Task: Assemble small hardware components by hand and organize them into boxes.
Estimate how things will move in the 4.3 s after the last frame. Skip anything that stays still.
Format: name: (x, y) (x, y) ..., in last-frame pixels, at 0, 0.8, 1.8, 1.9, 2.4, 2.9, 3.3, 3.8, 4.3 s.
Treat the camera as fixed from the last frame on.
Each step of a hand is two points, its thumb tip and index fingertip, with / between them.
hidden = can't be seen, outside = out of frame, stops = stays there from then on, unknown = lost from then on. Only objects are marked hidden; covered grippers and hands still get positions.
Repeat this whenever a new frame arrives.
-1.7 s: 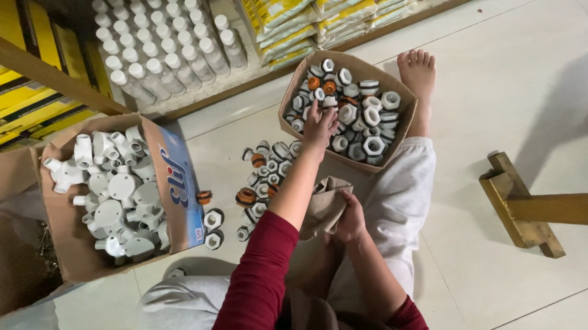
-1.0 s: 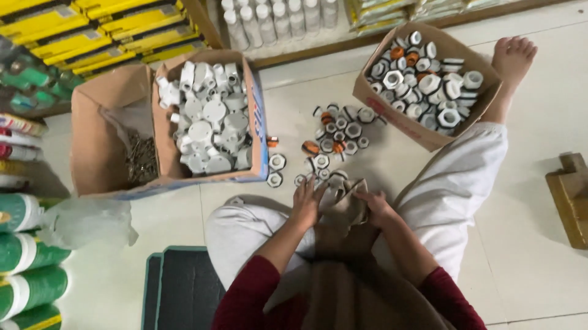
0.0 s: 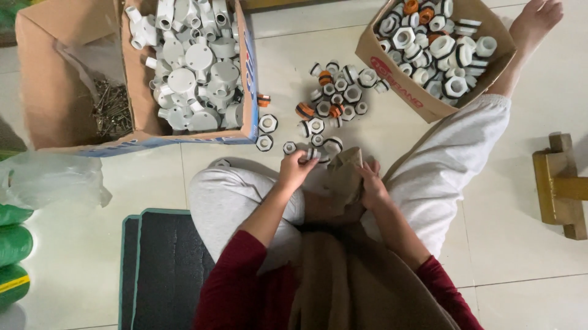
white threaded fitting with black gasket: (311, 154) (336, 171) (339, 171) (337, 164) (321, 156) (324, 160) (325, 166) (324, 172) (326, 165)
left hand: (318, 159)/(310, 156) (337, 177)/(342, 165) (339, 178)/(339, 163) (334, 170)/(331, 152) (321, 163)/(316, 147) (325, 167)/(321, 153) (330, 174)/(328, 157) (326, 169)/(323, 165) (331, 171)/(328, 155)
right hand: (353, 162)/(371, 157) (337, 158)/(331, 157) (346, 163)/(344, 164) (344, 164)/(340, 164) (346, 164)/(344, 155) (337, 165)/(336, 161) (338, 173)/(340, 164) (337, 173)/(336, 171) (348, 160)/(344, 157)

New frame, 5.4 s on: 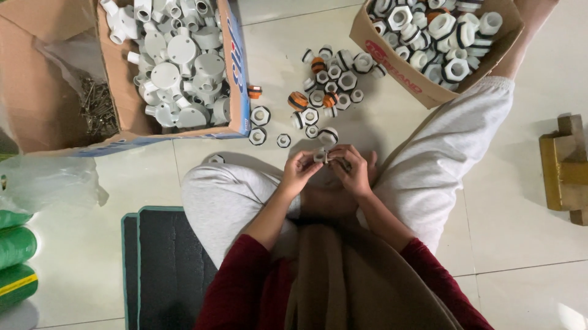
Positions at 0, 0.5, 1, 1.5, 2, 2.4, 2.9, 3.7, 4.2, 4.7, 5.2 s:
brown cloth rag: (340, 168) (343, 167) (334, 174) (338, 165) (340, 165) (340, 182) (359, 175) (404, 122) (388, 127) (329, 177) (335, 174)
white threaded fitting with black gasket: (322, 157) (326, 161) (321, 166) (322, 159) (322, 159) (326, 166) (324, 148) (439, 20) outside stops
left hand: (322, 165)/(317, 153) (325, 164)/(325, 154) (324, 163)/(323, 160) (327, 167)/(319, 152) (322, 168)/(320, 152) (331, 172)/(330, 158) (334, 153)/(330, 141) (461, 3)/(450, 8) (372, 111)/(376, 94) (298, 169)/(300, 144) (317, 157)/(320, 150)
right hand: (331, 159)/(327, 154) (337, 159)/(335, 154) (327, 162)/(324, 158) (333, 161)/(333, 152) (333, 166)/(334, 156) (338, 163)/(339, 159) (354, 151)/(352, 144) (424, 94)/(417, 87) (396, 108)/(392, 101) (337, 144)/(341, 152) (336, 163)/(362, 149)

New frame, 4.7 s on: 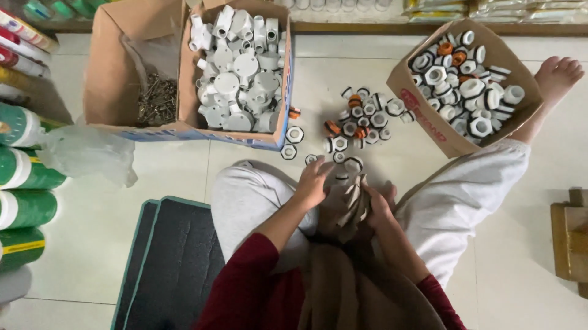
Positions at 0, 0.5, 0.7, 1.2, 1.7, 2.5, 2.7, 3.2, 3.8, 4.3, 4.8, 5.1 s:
white threaded fitting with black gasket: (341, 176) (345, 174) (340, 172) (350, 178) (350, 184) (349, 189) (352, 191) (348, 175) (334, 171) (344, 176) (347, 177) (348, 184)
left hand: (326, 189)/(332, 167) (344, 182)/(348, 177) (335, 178)/(341, 169) (350, 185)/(356, 170) (349, 190)/(356, 181) (352, 196)/(354, 181) (351, 197)/(356, 189) (349, 180)/(344, 166) (340, 177)/(333, 164) (352, 177)/(348, 175) (348, 181)/(344, 176) (350, 189)/(349, 184)
right hand: (368, 173)/(368, 182) (362, 190)/(386, 183) (365, 187)/(388, 182) (360, 177)/(365, 172) (363, 174)/(364, 171) (365, 180)/(361, 180) (360, 178)/(361, 177) (359, 177)/(359, 177) (354, 181)/(351, 179) (359, 179)/(362, 171) (354, 182)/(357, 178) (360, 177)/(360, 174)

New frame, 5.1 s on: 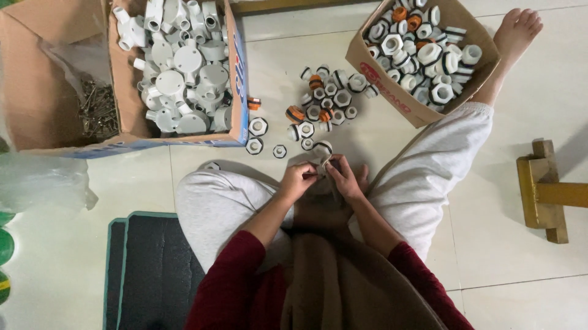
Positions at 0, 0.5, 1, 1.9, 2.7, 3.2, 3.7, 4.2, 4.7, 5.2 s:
brown cloth rag: (327, 182) (330, 182) (330, 182) (335, 175) (332, 174) (323, 186) (336, 174) (333, 175) (345, 181) (385, 140)
white threaded fitting with black gasket: (318, 171) (320, 172) (312, 156) (318, 169) (314, 167) (306, 158) (317, 170) (317, 172) (326, 165) (375, 123)
left hand: (320, 177)/(318, 173) (326, 177)/(320, 166) (313, 162)/(308, 153) (319, 174)/(322, 161) (311, 160)/(308, 159) (312, 165)/(306, 150) (320, 175)/(324, 160) (321, 177)/(321, 166) (333, 172)/(332, 157) (374, 116)/(372, 120)
right hand: (328, 163)/(329, 160) (332, 162)/(332, 165) (326, 170)/(330, 163) (331, 172)/(336, 164) (332, 169)/(327, 163) (324, 173)/(320, 169) (329, 171)/(329, 165) (332, 172)/(332, 165) (347, 162)/(338, 165) (405, 120)/(399, 120)

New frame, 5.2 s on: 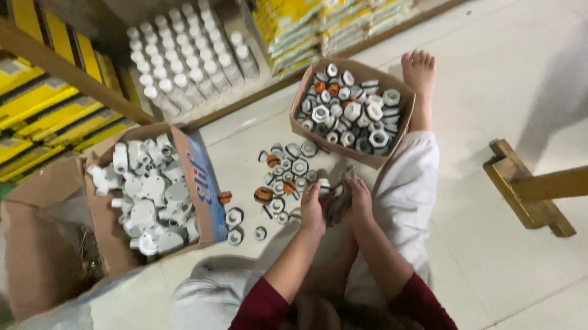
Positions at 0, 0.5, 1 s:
brown cloth rag: (340, 197) (338, 193) (327, 205)
white threaded fitting with black gasket: (322, 187) (331, 108) (331, 110)
left hand: (318, 182)/(321, 184) (323, 102)/(323, 103) (298, 206)/(295, 196)
right hand: (348, 176)/(346, 175) (334, 177)/(337, 175) (323, 189)/(322, 192)

